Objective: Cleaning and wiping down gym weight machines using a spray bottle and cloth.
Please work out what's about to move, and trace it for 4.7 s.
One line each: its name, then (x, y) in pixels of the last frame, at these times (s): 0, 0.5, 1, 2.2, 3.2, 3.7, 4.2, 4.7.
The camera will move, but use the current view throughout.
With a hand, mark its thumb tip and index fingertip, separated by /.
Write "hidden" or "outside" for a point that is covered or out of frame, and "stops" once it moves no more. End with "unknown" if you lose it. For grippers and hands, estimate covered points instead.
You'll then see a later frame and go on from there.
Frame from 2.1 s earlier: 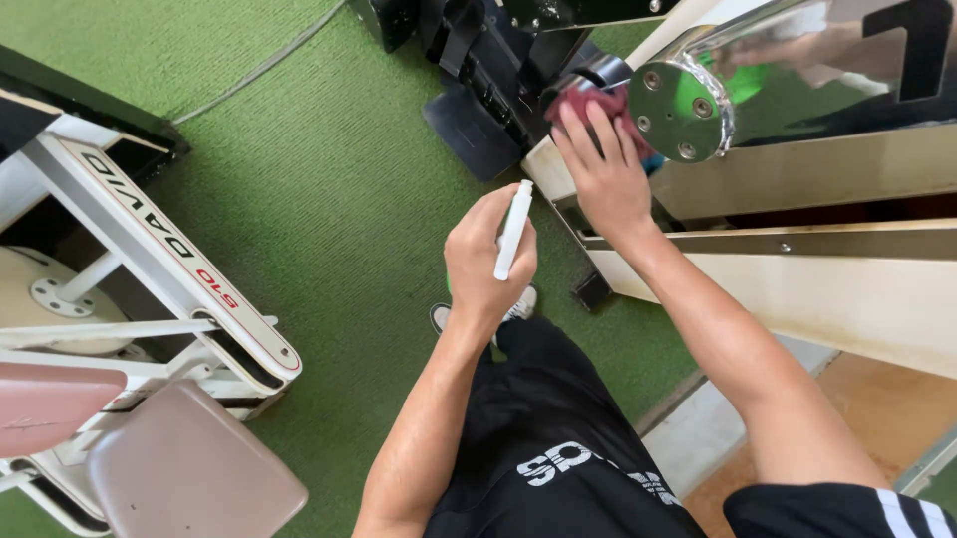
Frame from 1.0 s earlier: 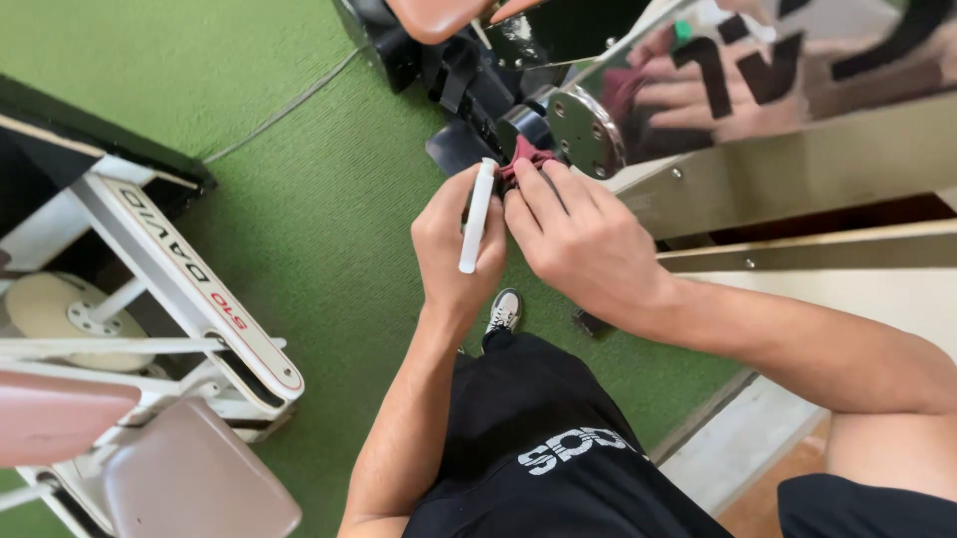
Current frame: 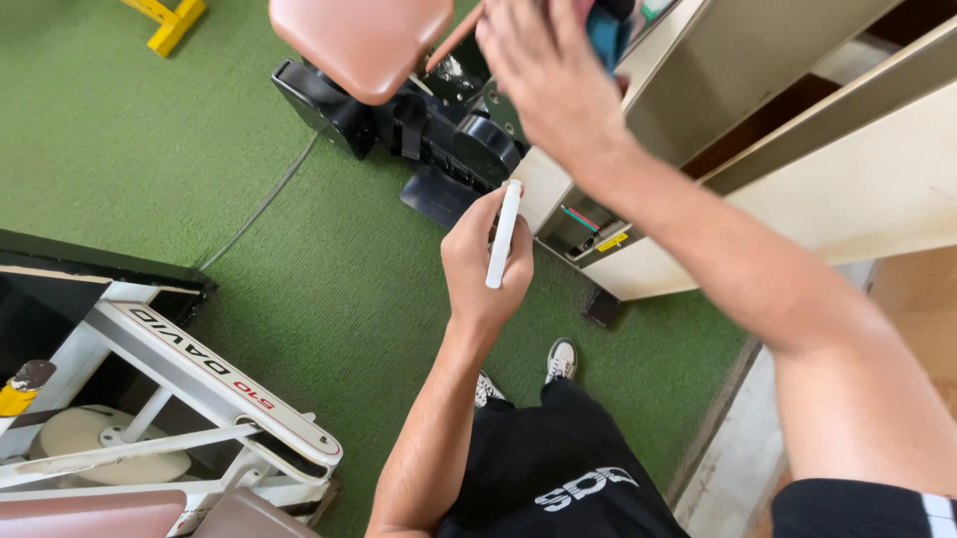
green spray bottle with white trigger head: (504, 235) (561, 207) (668, 172) (642, 208) (504, 252) (500, 266) (510, 267) (474, 258)
maroon, grey and blue cleaning cloth: (595, 30) outside outside (595, 108) (517, 139) (512, 144) (514, 192) (482, 209)
left hand: (516, 218)/(512, 185) (577, 184)/(571, 148) (677, 149)/(673, 108) (652, 189)/(642, 159) (515, 239)/(509, 214) (509, 261)/(501, 235) (513, 263)/(497, 241) (478, 253)/(464, 235)
right hand: (534, 85)/(501, 27) (645, 52)/outside outside (568, 164)/(551, 130) (500, 167)/(483, 136) (508, 182)/(482, 161) (530, 205)/(507, 187) (506, 219)/(481, 202)

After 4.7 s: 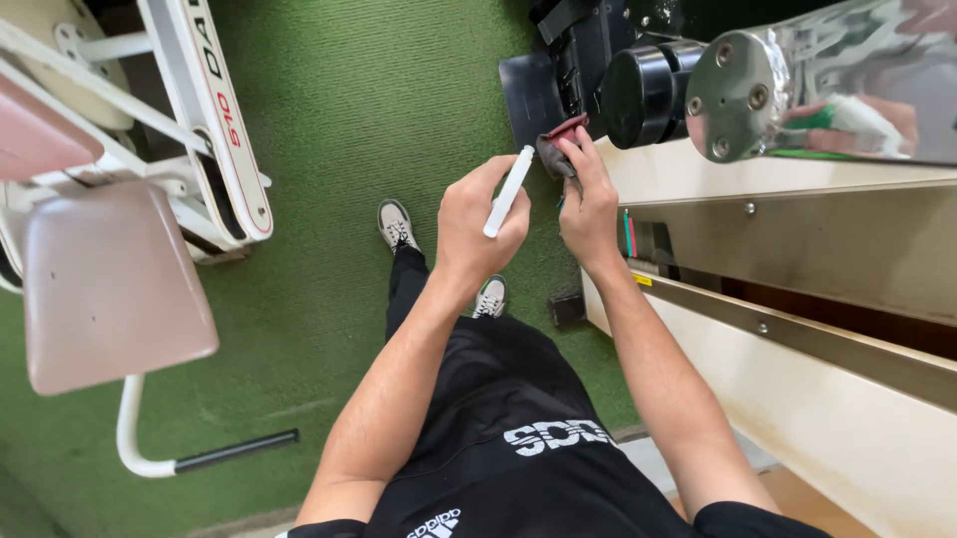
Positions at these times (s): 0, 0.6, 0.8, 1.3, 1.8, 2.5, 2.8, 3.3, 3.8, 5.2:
green spray bottle with white trigger head: (508, 191) outside outside outside outside outside outside outside outside outside
maroon, grey and blue cleaning cloth: (559, 146) outside (557, 1) outside outside outside outside (679, 36) (707, 17) (681, 8)
left hand: (517, 190)/(520, 159) outside outside outside outside outside outside outside outside outside
right hand: (571, 178)/(565, 139) (533, 30)/outside (560, 5)/outside outside outside outside outside (682, 13)/(676, 50) (716, 17)/(721, 9) outside/(681, 32)

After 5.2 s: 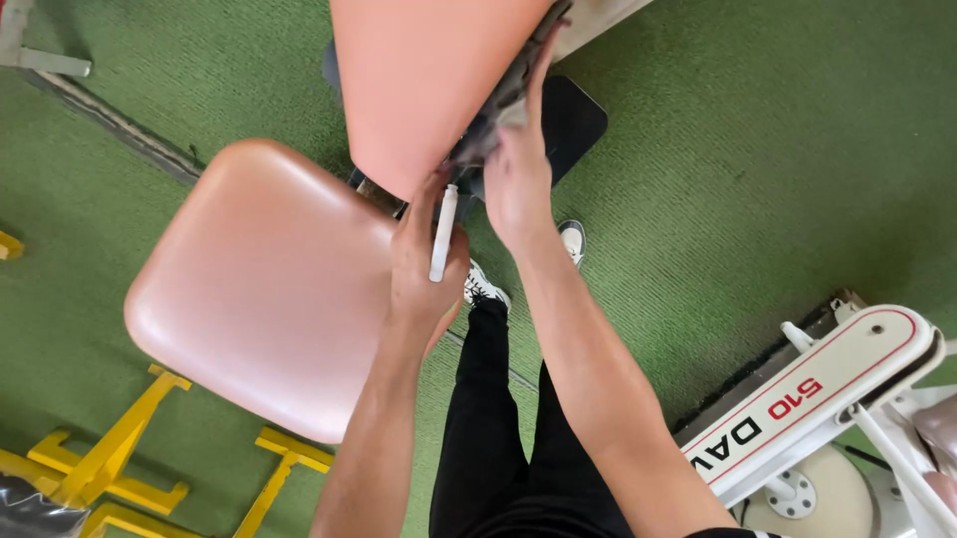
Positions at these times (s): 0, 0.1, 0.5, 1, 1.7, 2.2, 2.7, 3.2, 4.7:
green spray bottle with white trigger head: (444, 233) (441, 238) (426, 255) (402, 263) (495, 235) (512, 213) (509, 182) (511, 193) (465, 231)
maroon, grey and blue cleaning cloth: (505, 102) (512, 92) (439, 185) (461, 156) (533, 149) (516, 92) (495, 119) (498, 107) (456, 165)
left hand: (444, 232)/(438, 172) (448, 238)/(442, 180) (430, 248)/(424, 212) (407, 259)/(394, 210) (499, 235)/(494, 208) (514, 212)/(509, 189) (508, 181)/(507, 161) (513, 189)/(511, 172) (465, 230)/(456, 217)
right hand: (482, 143)/(520, 65) (496, 117)/(518, 56) (421, 222)/(426, 191) (472, 139)/(483, 107) (544, 142)/(541, 118) (523, 91)/(521, 67) (500, 140)/(487, 119) (499, 127)/(493, 107) (440, 193)/(432, 177)

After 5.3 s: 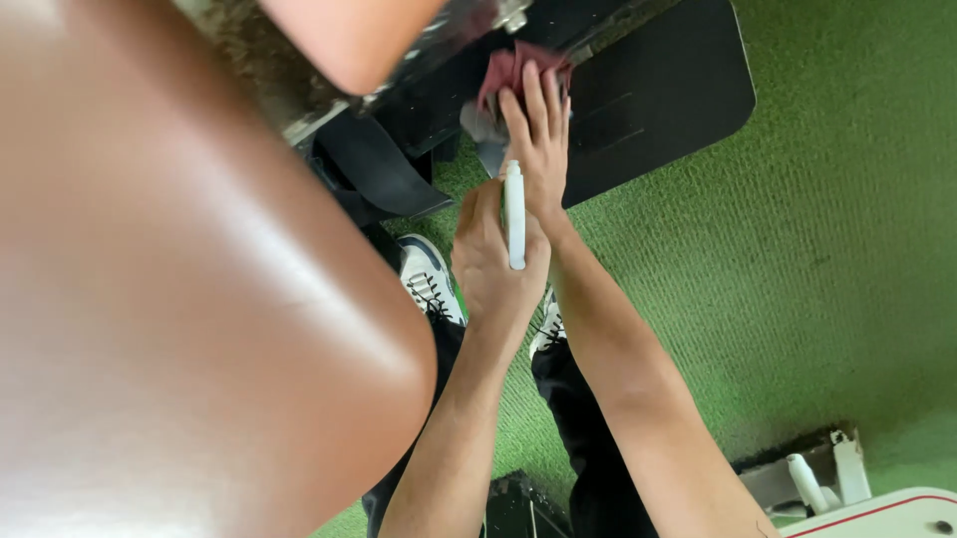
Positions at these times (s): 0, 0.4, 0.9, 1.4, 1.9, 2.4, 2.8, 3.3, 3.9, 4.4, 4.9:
green spray bottle with white trigger head: (516, 217) (580, 222) (609, 220) (630, 223) (590, 248) (534, 292) (515, 293) (547, 278) (465, 381) (402, 460) (337, 472)
maroon, grey and blue cleaning cloth: (516, 90) (597, 120) (607, 161) (641, 122) (577, 112) (559, 112) (589, 149) (609, 160) hidden hidden (369, 357)
left hand: (517, 216)/(510, 181) (586, 220)/(578, 189) (614, 217)/(609, 190) (636, 228)/(630, 198) (601, 236)/(596, 220) (541, 280)/(537, 262) (518, 284)/(514, 269) (547, 273)/(547, 253) (489, 320)/(483, 301) (376, 404)/(365, 391) (335, 461)/(319, 445)
right hand: (517, 128)/(518, 84) (589, 176)/(575, 127) (622, 194)/(596, 168) (637, 152)/(633, 107) (572, 169)/(549, 124) (539, 154)/(518, 117) (586, 189)/(556, 164) (620, 196)/(584, 174) (547, 236)/(524, 196) (437, 294)/(415, 263) (376, 352)/(360, 321)

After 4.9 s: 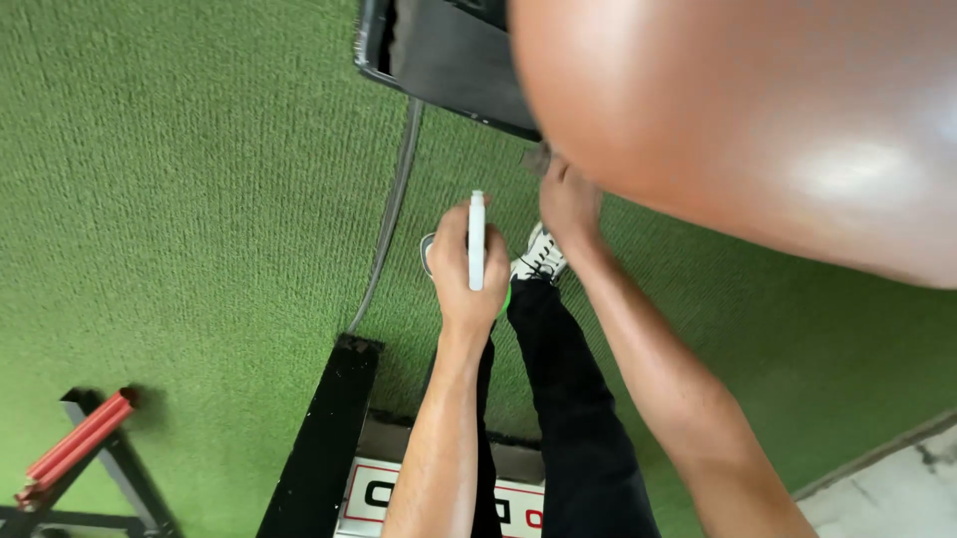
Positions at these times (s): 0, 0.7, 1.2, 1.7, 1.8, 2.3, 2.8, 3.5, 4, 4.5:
green spray bottle with white trigger head: (477, 241) (385, 227) (454, 235) (472, 250) (470, 246) (460, 238) (453, 236) (476, 239) (489, 281) (447, 461)
maroon, grey and blue cleaning cloth: (541, 158) (434, 111) (505, 93) (478, 58) (503, 47) (510, 72) (525, 73) (559, 90) (559, 128) (483, 281)
left hand: (487, 229)/(483, 197) (392, 219)/(369, 186) (457, 232)/(436, 200) (475, 243)/(451, 218) (473, 242)/(450, 215) (460, 236)/(444, 208) (455, 236)/(438, 208) (480, 238)/(464, 211) (491, 273)/(473, 247) (451, 453)/(423, 420)
right hand: (554, 162)/(590, 123) (480, 124)/(436, 80) (522, 100)/(522, 45) (488, 106)/(452, 82) (484, 85)/(447, 59) (515, 116)/(480, 83) (530, 109)/(499, 83) (571, 140)/(550, 112) (565, 172)/(536, 142) (531, 294)/(483, 265)

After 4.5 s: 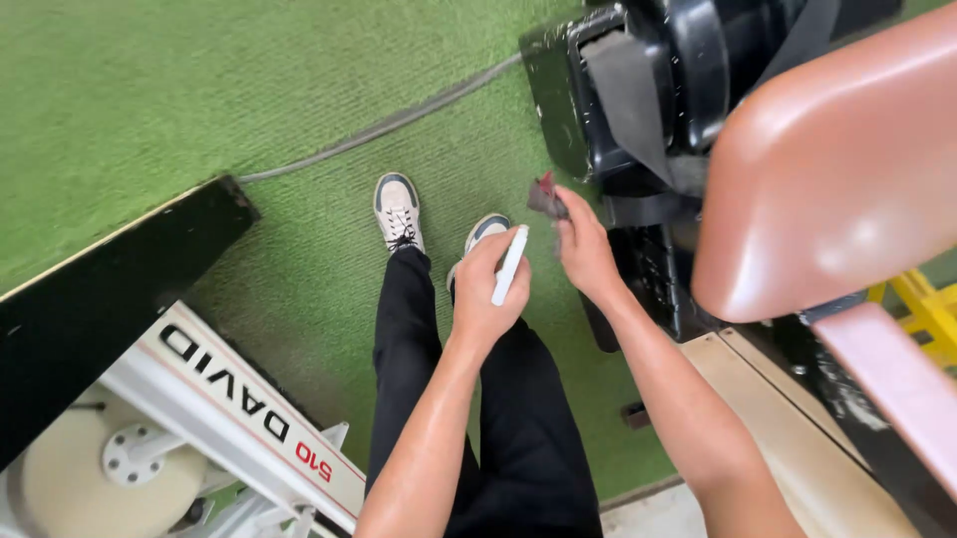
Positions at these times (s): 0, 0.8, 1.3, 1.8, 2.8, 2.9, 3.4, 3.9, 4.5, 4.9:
green spray bottle with white trigger head: (510, 266) outside outside hidden hidden hidden hidden hidden hidden outside
maroon, grey and blue cleaning cloth: (547, 199) (397, 332) outside outside hidden hidden hidden hidden hidden outside
left hand: (520, 261)/(519, 231) outside outside unknown
right hand: (567, 225)/(561, 189) (411, 344)/(366, 271) outside outside unknown

